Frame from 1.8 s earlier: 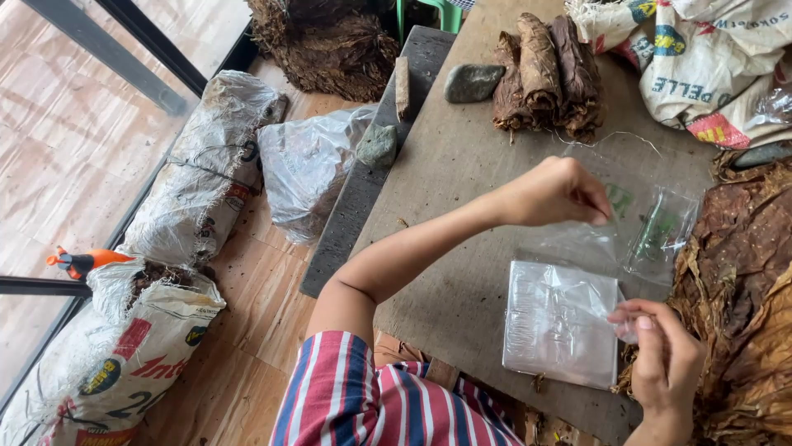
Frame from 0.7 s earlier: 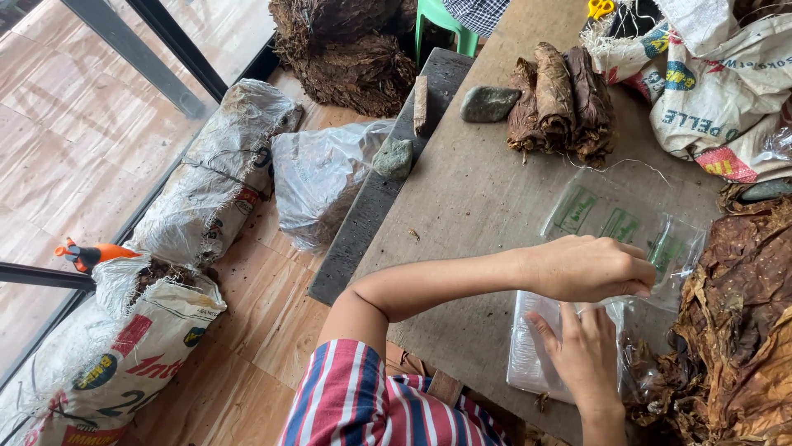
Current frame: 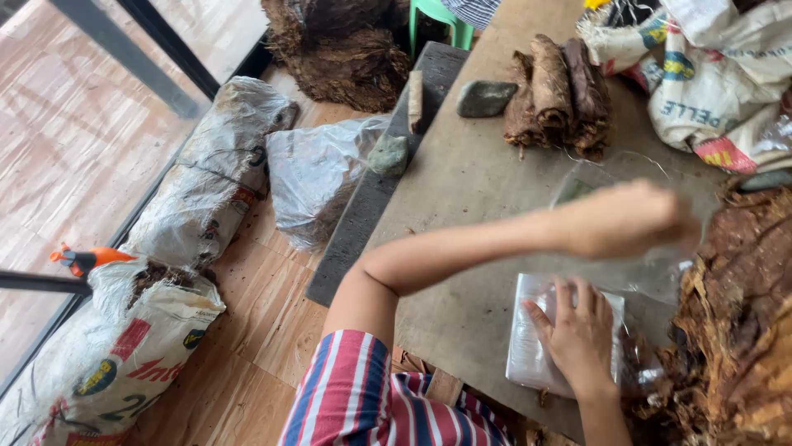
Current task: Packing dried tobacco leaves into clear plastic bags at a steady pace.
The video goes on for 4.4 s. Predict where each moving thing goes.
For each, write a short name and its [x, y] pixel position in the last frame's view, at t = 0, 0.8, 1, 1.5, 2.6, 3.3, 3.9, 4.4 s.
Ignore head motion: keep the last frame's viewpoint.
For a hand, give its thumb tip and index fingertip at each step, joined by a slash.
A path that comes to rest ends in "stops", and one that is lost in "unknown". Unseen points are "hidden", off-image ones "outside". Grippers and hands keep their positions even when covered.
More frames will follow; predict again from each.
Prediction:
clear plastic bag: [625, 264] [639, 245] [605, 255] [589, 245] [602, 210] [602, 256] [611, 275] [578, 242]
left hand: [686, 235]/[676, 254] [638, 297]/[640, 292] [617, 310]/[609, 298] [585, 258]/[576, 222] [579, 198]/[592, 182] [587, 277]/[609, 233] [581, 300]/[621, 254] [562, 232]/[567, 174]
right hand: [527, 307]/[550, 285] [633, 303]/[640, 294] [627, 299]/[620, 307] [606, 292]/[608, 283] [592, 240]/[611, 240] [628, 250]/[646, 242] [636, 264]/[654, 257] [580, 267]/[615, 266]

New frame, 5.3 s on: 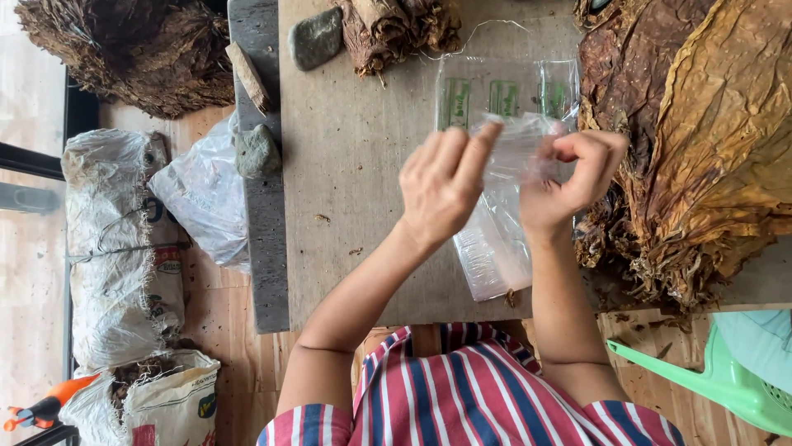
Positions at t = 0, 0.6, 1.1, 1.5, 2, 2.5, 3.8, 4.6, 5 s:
clear plastic bag: [520, 149] [558, 151] [460, 144] [465, 134] [443, 135] [477, 129] [517, 166] [504, 158] [504, 133]
rolled tan tobacco leaf bundle: [377, 17] [377, 17] [377, 17] [377, 17] [377, 17] [377, 17] outside [446, 142] [367, 159]
left hand: [465, 146]/[495, 126] [474, 157]/[500, 139] [419, 105]/[420, 121] [441, 122]/[396, 71] [390, 137]/[376, 119] [368, 127]/[348, 125] [329, 3]/outside [400, 155]/[398, 120] [317, 177]/[309, 161]
right hand: [543, 131]/[561, 150] [617, 121]/[621, 129] [522, 181]/[524, 175] [538, 154]/[538, 151] [556, 140]/[494, 109] [563, 92]/[627, 51] [566, 156]/[548, 146] [508, 117]/[508, 130] [507, 131]/[495, 108]

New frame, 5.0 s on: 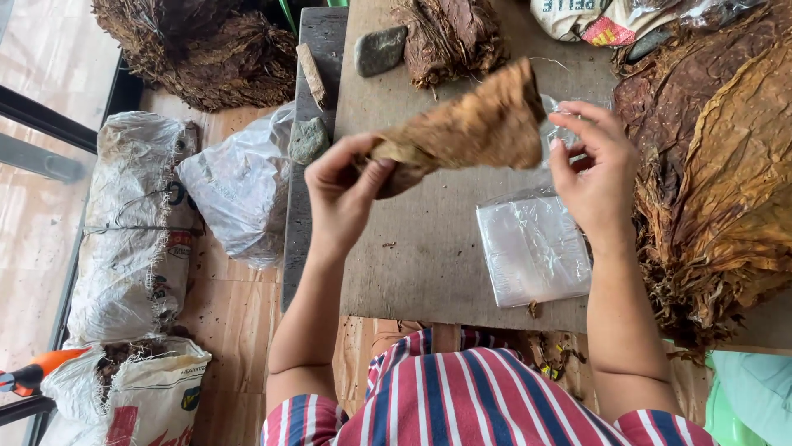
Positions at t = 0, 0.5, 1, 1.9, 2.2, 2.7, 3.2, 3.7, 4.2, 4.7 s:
clear plastic bag: [554, 142] [552, 121] [533, 126] [530, 177] [539, 171] [533, 140] [457, 83] [512, 167] [515, 155] [524, 112]
rolled tan tobacco leaf bundle: [458, 130] [488, 148] [493, 144] [542, 171] [569, 166] [556, 138] [477, 110] [511, 212] [478, 208] [512, 170]
left hand: [390, 153]/[384, 138] [464, 176]/[455, 140] [464, 182]/[459, 159] [506, 218]/[495, 171] [508, 231]/[496, 167] [468, 134]/[475, 113] [467, 89]/[476, 80] [545, 171]/[558, 126] [512, 192]/[520, 174] [510, 139]/[525, 129]
right hand: [557, 142]/[550, 118] [491, 187]/[473, 141] [464, 226]/[419, 204] [592, 159]/[588, 126] [593, 125]/[579, 121] [609, 160]/[579, 127] [593, 146]/[599, 130] [502, 134]/[507, 110] [571, 170]/[536, 65] [644, 88]/outside

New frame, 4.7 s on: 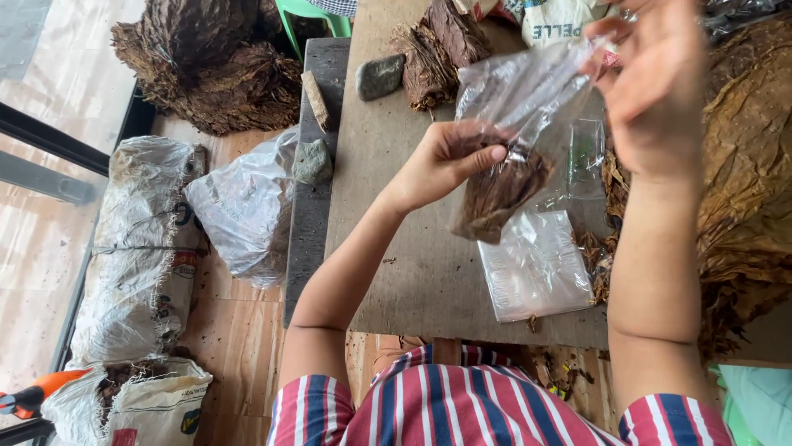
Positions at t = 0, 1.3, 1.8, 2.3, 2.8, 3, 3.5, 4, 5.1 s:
clear plastic bag: [514, 130] [470, 122] [475, 118] [468, 129] [495, 177] [502, 176] [493, 188] [492, 172] [478, 262]
rolled tan tobacco leaf bundle: [501, 183] [493, 168] [508, 136] [495, 148] [493, 205] [500, 201] [487, 218] [470, 208] [407, 288]
left hand: [502, 156]/[516, 146] [495, 126]/[515, 106] [457, 108]/[463, 65] [447, 102]/[468, 60] [537, 206]/[543, 205] [504, 216]/[530, 159] [530, 214]/[531, 232] [510, 166]/[520, 181] [500, 251]/[493, 268]
right hand: [620, 106]/outside [496, 199]/[466, 159] [584, 131]/[556, 134] [518, 176]/[527, 137] [487, 157]/[483, 146] [495, 158]/[496, 148] [479, 159]/[479, 152] [552, 88]/[551, 85] [608, 283]/[575, 227]

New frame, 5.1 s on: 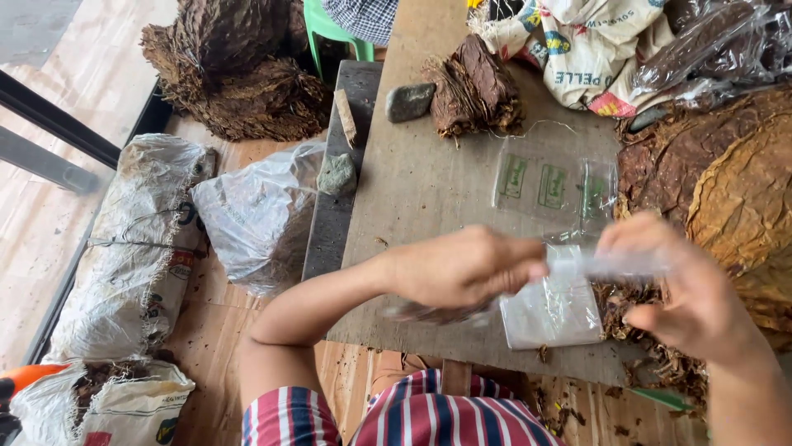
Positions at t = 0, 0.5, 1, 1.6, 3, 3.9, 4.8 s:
clear plastic bag: [507, 285] [511, 153] [515, 156] [552, 229] [499, 177] [450, 296] [540, 262]
rolled tan tobacco leaf bundle: [439, 304] [516, 199] [525, 206] [544, 251] [510, 220] [444, 298] [516, 181]
left hand: [536, 276]/[522, 292] [543, 208]/[531, 137] [530, 158]/[541, 140] [567, 238]/[549, 251] [505, 148]/[515, 174] [529, 262]/[518, 283] [514, 265]/[519, 274]
right hand: [632, 317]/[601, 261] [504, 236]/[514, 214] [513, 246]/[516, 229] [552, 216]/[525, 199] [525, 256]/[495, 215] [511, 270]/[516, 218] [578, 286]/[583, 311]

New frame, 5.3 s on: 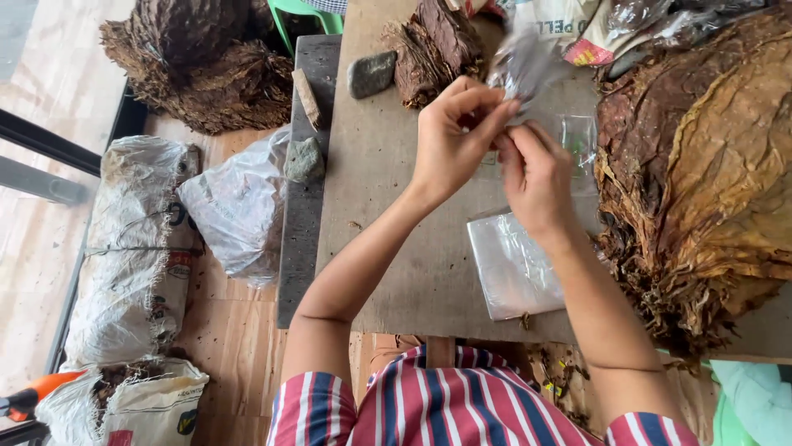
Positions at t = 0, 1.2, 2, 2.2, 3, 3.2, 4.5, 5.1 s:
clear plastic bag: [520, 74] [506, 241] [501, 281] [496, 274] [471, 270] [466, 262] hidden hidden
rolled tan tobacco leaf bundle: [522, 64] [504, 249] [499, 287] [495, 280] [472, 267] [463, 258] hidden hidden
left hand: [515, 106]/[510, 104] [521, 214]/[523, 204] [511, 256]/[517, 251] [507, 252]/[507, 236] [468, 275]/[474, 251] [462, 267]/[470, 241] [724, 39]/outside [512, 235]/[511, 192]
right hand: [502, 135]/[494, 131] [525, 213]/[531, 202] [531, 225]/[521, 230] [550, 228]/[535, 234] [524, 267]/[523, 255] [528, 272]/[536, 225] [567, 280]/[580, 260] [546, 240]/[551, 240]

